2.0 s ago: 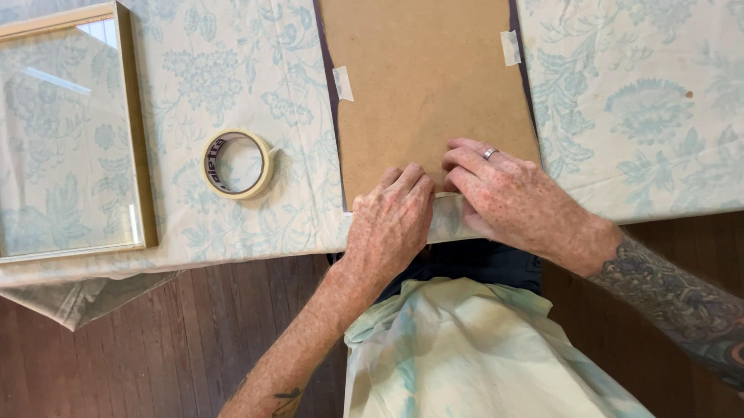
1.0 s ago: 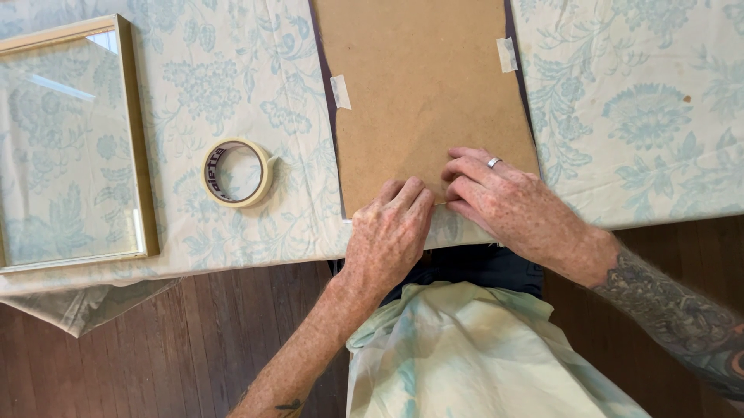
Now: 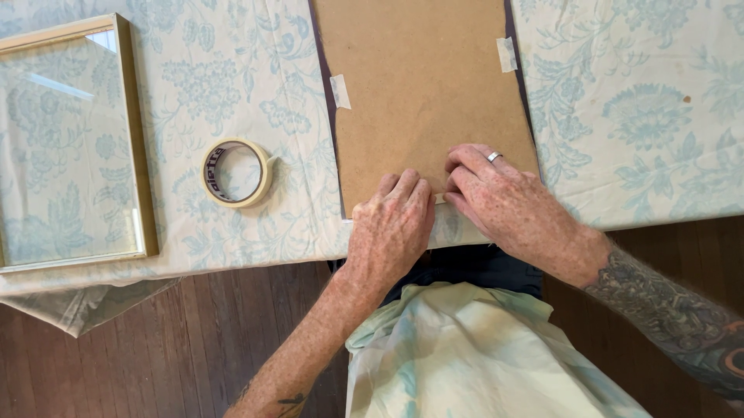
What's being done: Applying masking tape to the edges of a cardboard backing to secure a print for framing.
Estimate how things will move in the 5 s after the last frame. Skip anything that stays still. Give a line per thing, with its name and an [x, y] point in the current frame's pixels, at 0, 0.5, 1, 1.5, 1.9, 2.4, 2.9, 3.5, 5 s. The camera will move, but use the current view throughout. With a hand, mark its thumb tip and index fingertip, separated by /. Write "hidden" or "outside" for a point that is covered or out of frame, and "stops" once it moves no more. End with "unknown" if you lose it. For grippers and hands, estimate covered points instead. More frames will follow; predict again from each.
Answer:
left hand: [428, 200]/[420, 206] [432, 197]/[422, 205] [437, 198]/[425, 203] [437, 199]/[424, 197] [436, 201]/[426, 197] [435, 201]/[426, 197] [438, 199]/[430, 195] [436, 201]/[431, 194] [430, 198]/[414, 178]

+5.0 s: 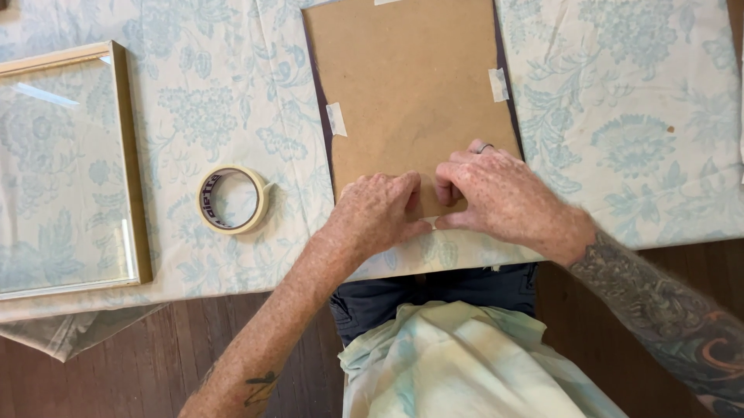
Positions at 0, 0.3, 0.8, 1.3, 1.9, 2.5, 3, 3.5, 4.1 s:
left hand: [423, 224]/[407, 204] [422, 220]/[407, 202] [419, 216]/[409, 200] [391, 213]/[395, 201] [397, 215]/[394, 197] [358, 225]/[337, 193] [461, 162]/[465, 127] [482, 126]/[498, 94] [466, 113]/[470, 70]
right hand: [433, 225]/[453, 208] [450, 218]/[456, 205] [454, 209]/[454, 202] [461, 243]/[447, 235] [476, 242]/[462, 235] [535, 212]/[539, 172] [548, 116]/[531, 88] [532, 104]/[516, 96] [523, 84]/[498, 57]

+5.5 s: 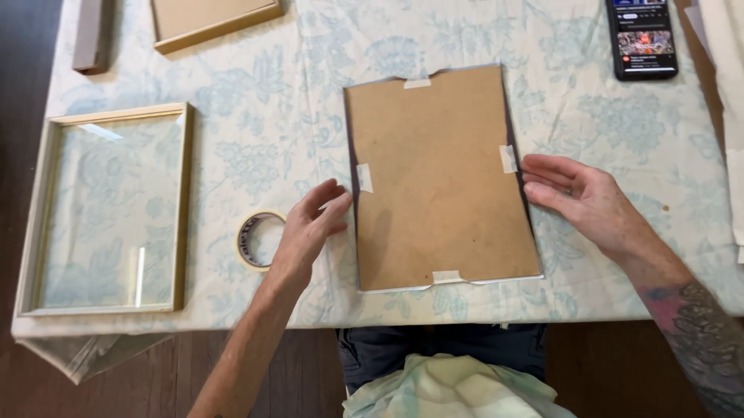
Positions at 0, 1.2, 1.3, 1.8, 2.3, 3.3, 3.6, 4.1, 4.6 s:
brown cardboard backing with dark print: [438, 175] [446, 158] [452, 127] [477, 211] [467, 247] [491, 275] [455, 102] [433, 174] [434, 175]
strip of masking tape: [446, 276] [450, 278] [446, 258] hidden hidden hidden [443, 256] [436, 276] [439, 277]
left hand: [346, 193]/[338, 181] [346, 188]/[347, 167] [337, 169]/[335, 147] [327, 187]/[326, 191] [335, 242]/[326, 240] [300, 235]/[298, 221] [338, 165]/[319, 137] [351, 184]/[348, 169] [347, 178]/[352, 177]
right hand: [530, 192]/[524, 161] [544, 166]/[543, 135] [561, 146]/[566, 108] [622, 179]/[618, 179] [604, 209]/[610, 228] [673, 224]/[647, 199] [581, 160]/[603, 129] [518, 169]/[516, 157] [517, 169]/[521, 154]

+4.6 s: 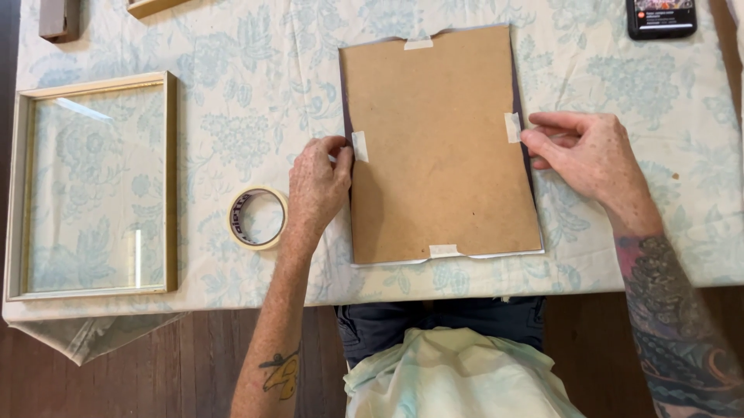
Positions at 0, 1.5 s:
left hand: [345, 150]/[350, 150] [360, 187]/[355, 170]
right hand: [525, 136]/[529, 121] [402, 188]/[366, 169]

